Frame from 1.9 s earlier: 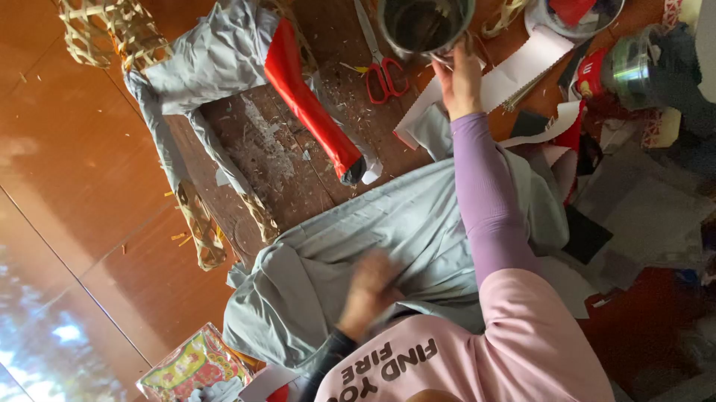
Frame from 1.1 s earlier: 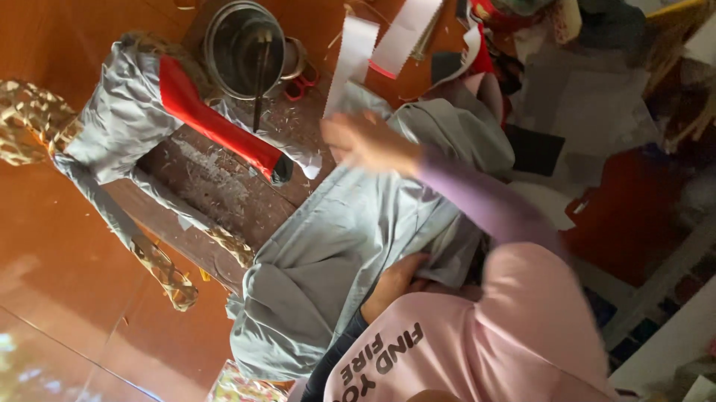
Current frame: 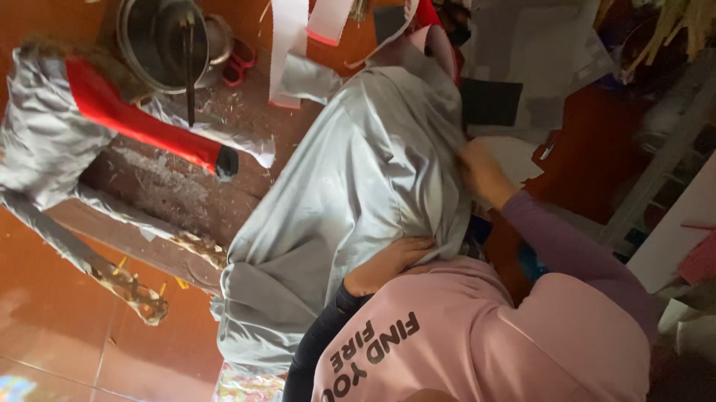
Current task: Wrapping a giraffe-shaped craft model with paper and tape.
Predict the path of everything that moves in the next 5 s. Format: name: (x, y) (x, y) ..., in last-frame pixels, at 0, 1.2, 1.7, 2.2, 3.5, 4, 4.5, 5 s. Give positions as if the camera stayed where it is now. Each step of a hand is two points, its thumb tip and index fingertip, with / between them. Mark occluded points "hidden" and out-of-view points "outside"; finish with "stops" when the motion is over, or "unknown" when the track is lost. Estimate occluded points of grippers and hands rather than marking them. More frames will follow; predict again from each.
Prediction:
red and white paper strip: (423, 39) (423, 39) (448, 39) (428, 42) (226, 350) (238, 320) (296, 247) (402, 188)
black rectangular paper strip: (490, 103) (543, 79) (513, 67) stops
left hand: (428, 272)/(437, 250) (375, 279)/(383, 256) (378, 282)/(387, 264) (395, 273)/(403, 247) (278, 259)/(272, 245) (276, 285)/(259, 277) (320, 263)/(310, 247) (327, 275)/(325, 252)
right hand: (468, 159)/(462, 150) (464, 95)/(489, 60) (454, 53)/(462, 44) outside (282, 239)/(270, 228) (316, 242)/(310, 236) (391, 146)/(376, 156) (537, 33)/(532, 33)

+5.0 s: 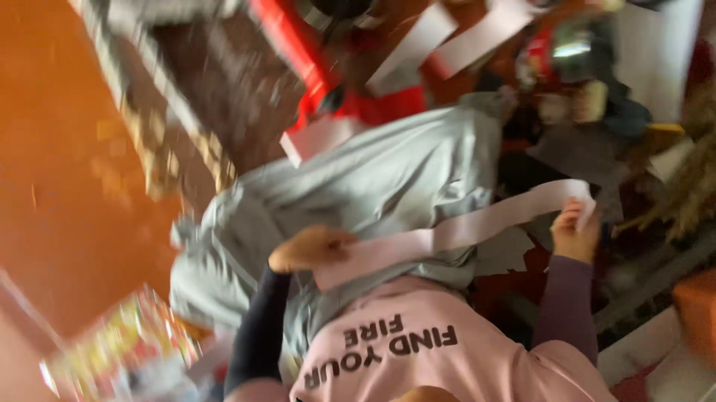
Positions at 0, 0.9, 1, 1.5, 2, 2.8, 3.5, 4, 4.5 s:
red and white paper strip: (447, 234) (403, 251) stops
red and white paper strip: (341, 121) (353, 133) (350, 125) (323, 165) (365, 185) (417, 249) (403, 248) stops
left hand: (343, 261)/(352, 242) (325, 201)/(320, 184) (323, 200)/(317, 186) (314, 194)/(290, 168) (275, 192)/(278, 177) (366, 236)/(384, 200) (358, 240)/(362, 222) (342, 224)/(341, 217) (312, 213)/(311, 197)
right hand: (588, 199)/(585, 197) (345, 150)/(332, 130) (338, 153)/(328, 139) (325, 219)/(314, 214) (444, 181)/(431, 176) (489, 266)/(495, 234) (460, 264)/(460, 247) (493, 296)/(500, 292) (507, 282)/(513, 280)

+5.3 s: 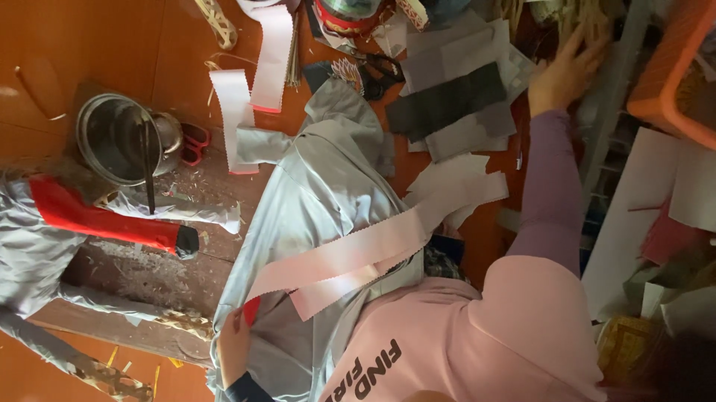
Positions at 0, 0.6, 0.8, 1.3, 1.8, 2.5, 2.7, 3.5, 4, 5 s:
red and white paper strip: (364, 246) (360, 245) (353, 244) (352, 250) (354, 247) (358, 263) stops
shallow cardboard box of papers: (299, 29) (299, 29) (299, 29) outside outside outside outside outside outside (273, 217)
woven bamboo lattice bundle: (571, 22) (571, 22) (571, 22) (571, 22) (571, 22) outside outside outside stops
left hand: (242, 315)/(240, 307) (245, 315)/(241, 307) (246, 315)/(242, 307) (249, 307)/(245, 306) (251, 310)/(245, 306) (220, 294)/(218, 289) (219, 287)/(218, 282) (228, 290)/(224, 282) (236, 294)/(233, 286) (212, 313)/(184, 286)
right hand: (542, 60)/(583, 20) (457, 58)/(465, 31) (427, 41)/(430, 18) (415, 37)/(418, 25) (420, 44)/(420, 11) (567, 21)/outside (577, 25)/(618, 3) (411, 5)/(424, 5) (426, 20)/(440, 23) (369, 271)/(362, 243)

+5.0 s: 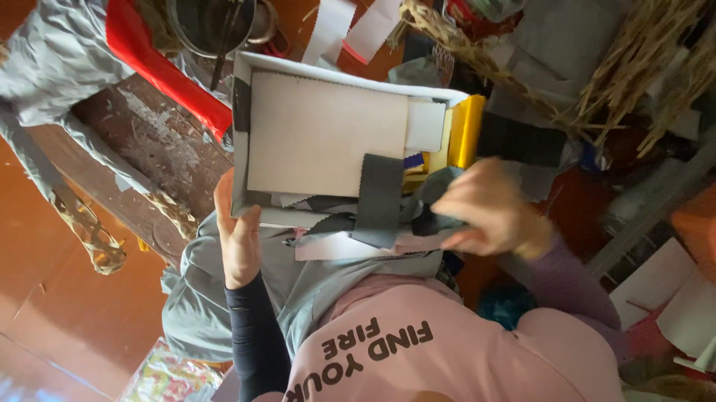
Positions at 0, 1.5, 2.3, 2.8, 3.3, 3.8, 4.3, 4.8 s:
shallow cardboard box of papers: (349, 151) (353, 148) (355, 152) (352, 160) (350, 145) (359, 141) (361, 143) (357, 138)
left hand: (255, 208)/(236, 170) (252, 204)/(227, 171) (266, 210)/(240, 168) (267, 214)/(238, 170) (276, 211)/(243, 166) (276, 204)/(245, 164) stops
right hand: (443, 237)/(441, 211) (581, 21)/(587, 25) (400, 206)/(377, 203) (393, 143)/(371, 127) (354, 185)/(325, 175) (370, 165)/(354, 141) (362, 148)/(340, 152) (372, 170)/(358, 162)

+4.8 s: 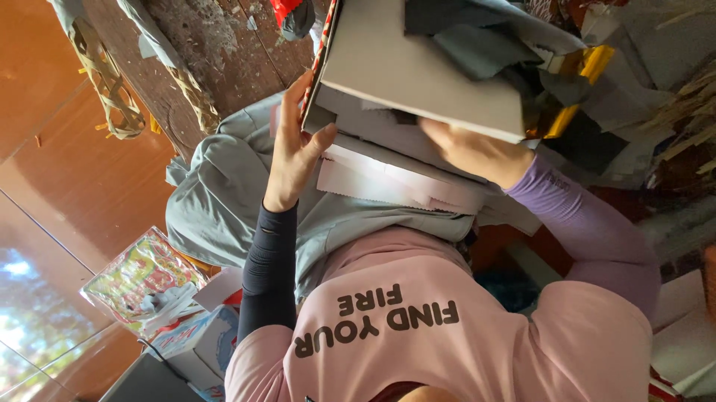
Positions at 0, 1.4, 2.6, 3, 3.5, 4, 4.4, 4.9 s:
shallow cardboard box of papers: (442, 84) (439, 86) (443, 96) (446, 98) (445, 93) (445, 92) (444, 93) (432, 98)
large black paper sheet: hidden hidden (396, 141) (396, 141) (396, 141) (396, 141) (397, 100) (495, 114)
left hand: (336, 130)/(310, 74) (343, 134)/(314, 75) (347, 140)/(322, 81) (347, 140)/(324, 82) (344, 138)/(322, 81) (343, 135)/(320, 79) (342, 132)/(321, 78) (341, 130)/(322, 82)
right hand: (440, 128)/(429, 113) (516, 141)/(530, 119) (445, 154)/(448, 113) (460, 157)/(449, 112) (483, 152)/(451, 140) (452, 160)/(453, 146) (458, 138)/(468, 136) (656, 150)/(660, 165)

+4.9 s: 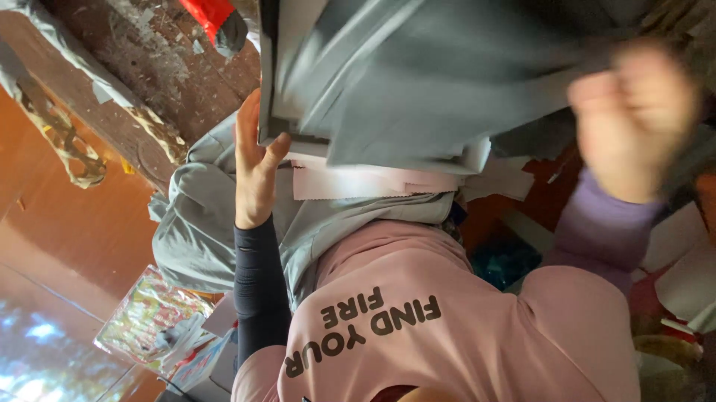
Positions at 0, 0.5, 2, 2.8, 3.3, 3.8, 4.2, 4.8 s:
shallow cardboard box of papers: (375, 84) (401, 62) hidden hidden (562, 47) stops
large black paper sheet: (447, 84) (551, 89) stops
small black paper piece: hidden hidden hidden hidden (407, 43) (193, 198) (154, 266) (150, 401)
small black paper piece: hidden hidden hidden hidden (436, 19) (231, 155) (241, 173) (288, 159)
left hand: (287, 138)/(259, 93) (294, 134)/(269, 85) (368, 224)/(375, 208) (126, 201)/(135, 196) (186, 204)/(195, 199) (258, 203)/(262, 196) (183, 290)/(178, 288) (202, 301)/(177, 299)
right hand: (610, 88)/(616, 103) (554, 98)/(552, 93) (606, 45)/(645, 42) (627, 102)/(641, 103) (445, 56)/(458, 69) (257, 213)/(263, 205) (287, 163)/(288, 162) (314, 150)/(313, 152)

